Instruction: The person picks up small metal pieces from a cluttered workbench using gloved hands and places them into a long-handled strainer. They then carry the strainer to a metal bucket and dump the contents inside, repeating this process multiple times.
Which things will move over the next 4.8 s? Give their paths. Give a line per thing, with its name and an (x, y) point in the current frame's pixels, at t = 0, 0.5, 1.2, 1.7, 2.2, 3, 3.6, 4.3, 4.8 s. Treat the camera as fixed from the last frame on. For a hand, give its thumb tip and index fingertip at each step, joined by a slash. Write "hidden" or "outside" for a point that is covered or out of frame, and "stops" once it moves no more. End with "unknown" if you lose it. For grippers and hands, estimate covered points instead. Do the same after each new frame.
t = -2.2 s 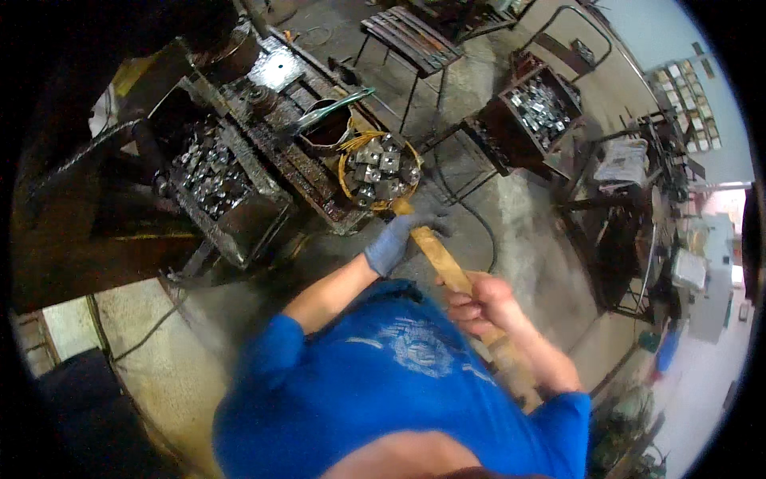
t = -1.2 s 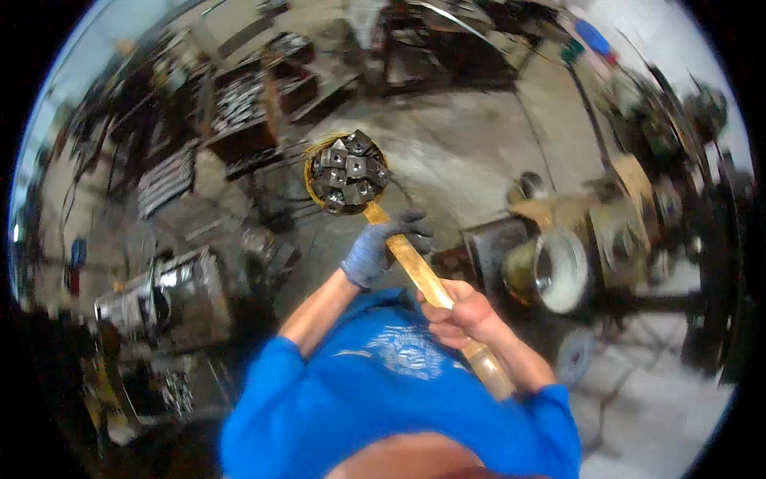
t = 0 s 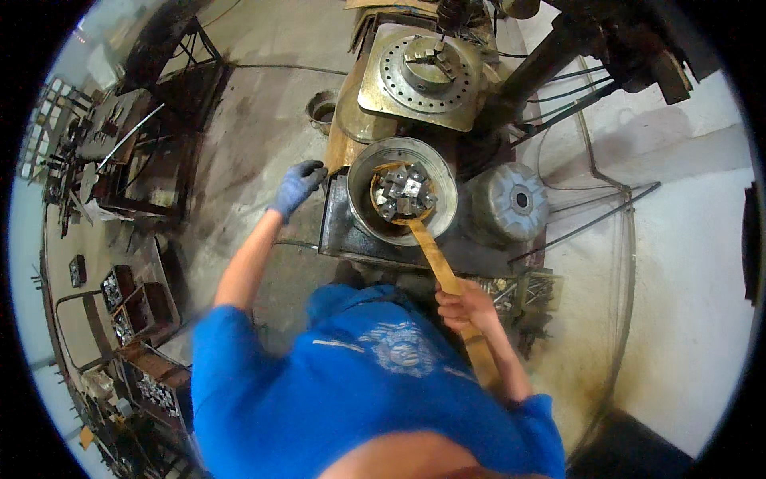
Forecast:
long-handled yellow strainer with metal pieces: (406, 202) (408, 201) (418, 229) (417, 235) (429, 243) (432, 240) (427, 237) (422, 236) (436, 241)
metal bucket: (402, 192) (414, 195) (431, 222) (433, 229) (438, 236) (438, 238) (436, 232) (436, 229) (441, 237)
left hand: (332, 171)/(330, 166) (375, 164)/(372, 159) (402, 179)/(407, 167) (402, 187)/(407, 173) (412, 198)/(418, 181) (411, 202)/(418, 185) (402, 194)/(410, 177) (403, 189)/(409, 174) (410, 201)/(419, 182)
right hand: (452, 290)/(438, 287) (434, 283)/(429, 278) (441, 306)/(432, 300) (437, 289)/(432, 287) (440, 293)/(444, 294) (450, 295)/(452, 294) (436, 292)/(433, 291) (430, 296)/(428, 294) (456, 294)/(454, 291)

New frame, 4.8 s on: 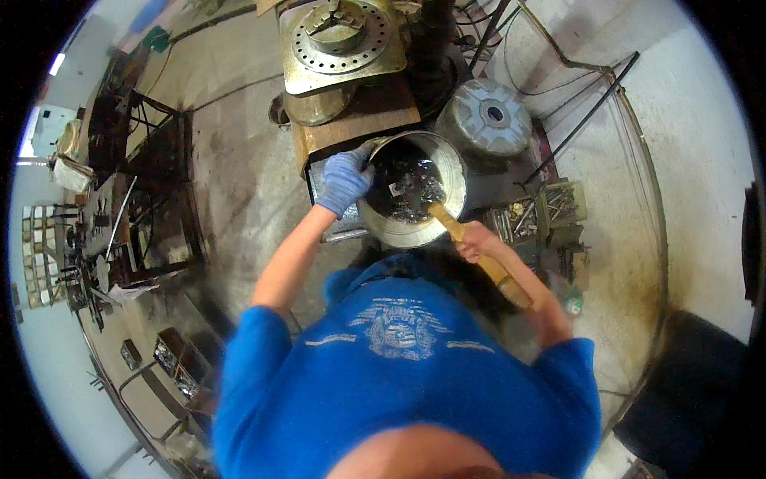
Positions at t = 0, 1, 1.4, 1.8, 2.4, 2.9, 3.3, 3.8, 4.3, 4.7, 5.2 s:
long-handled yellow strainer with metal pieces: (418, 194) (411, 195) (408, 204) (410, 198) (395, 200) (400, 197) (391, 195) (405, 192) (395, 194) (406, 189) (387, 191)
metal bucket: (410, 189) (406, 187) (408, 187) (406, 189) (402, 186) (399, 185) (395, 179) (400, 186) (398, 183) (400, 183) (391, 179)
left hand: (369, 165)/(371, 143) (364, 161)/(366, 141) (368, 161)/(370, 142) (365, 166)/(367, 145) (360, 162)/(362, 142) (354, 160)/(357, 141) (348, 157)/(349, 141) (358, 162)/(360, 142) (359, 155)/(363, 138) (362, 156)/(367, 137) (351, 153)/(356, 137)
right hand: (458, 242)/(455, 239) (451, 239)/(448, 242) (436, 255)/(432, 252) (454, 232)/(450, 238) (432, 249)/(425, 251) (429, 251)/(428, 250) (433, 254)/(426, 257) (447, 236)/(444, 240) (437, 241)/(430, 246) (446, 235)/(447, 241) (434, 242)/(423, 243)

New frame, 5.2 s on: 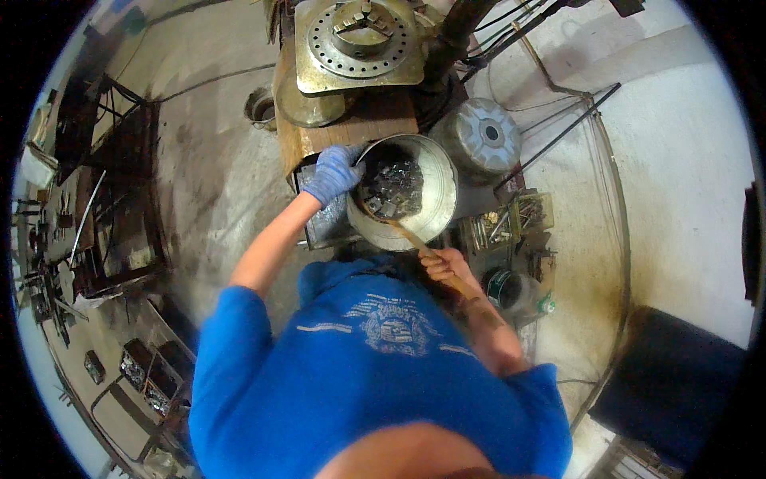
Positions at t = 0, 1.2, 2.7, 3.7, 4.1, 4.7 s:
long-handled yellow strainer with metal pieces: (390, 201) (393, 185) (401, 194) (402, 192) stops
metal bucket: (402, 192) (382, 163) (375, 157) stops
left hand: (364, 162)/(368, 146) (336, 137)/(335, 127) (334, 136)/(328, 130) stops
right hand: (434, 252)/(425, 253) (452, 288)/(438, 271) (475, 282)/(456, 275) (487, 266)/(469, 262) (498, 262)/(472, 262) (484, 275)/(463, 265)

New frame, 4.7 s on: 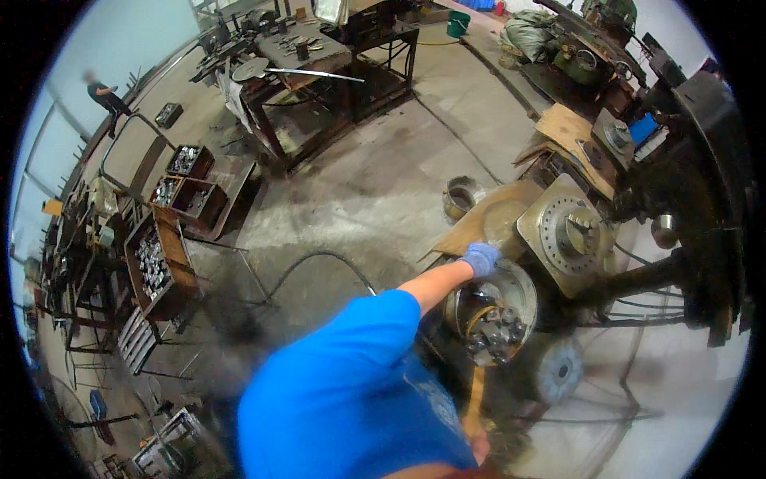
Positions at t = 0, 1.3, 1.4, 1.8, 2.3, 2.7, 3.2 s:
long-handled yellow strainer with metal pieces: (492, 341) (492, 341) (492, 341) (493, 339) (500, 334) (516, 326) (522, 328)
left hand: (494, 266)/(493, 261) (493, 265)/(490, 259) (493, 265)/(494, 257) (492, 263)/(494, 257) (484, 262)/(486, 253) (488, 383)/(497, 389) (524, 388)/(530, 395)
right hand: (468, 438)/(460, 420) (454, 424)/(451, 417) (459, 435)/(451, 418) (463, 440)/(456, 417) (487, 431)/(474, 408) (503, 437)/(492, 409) (500, 446)/(489, 418)

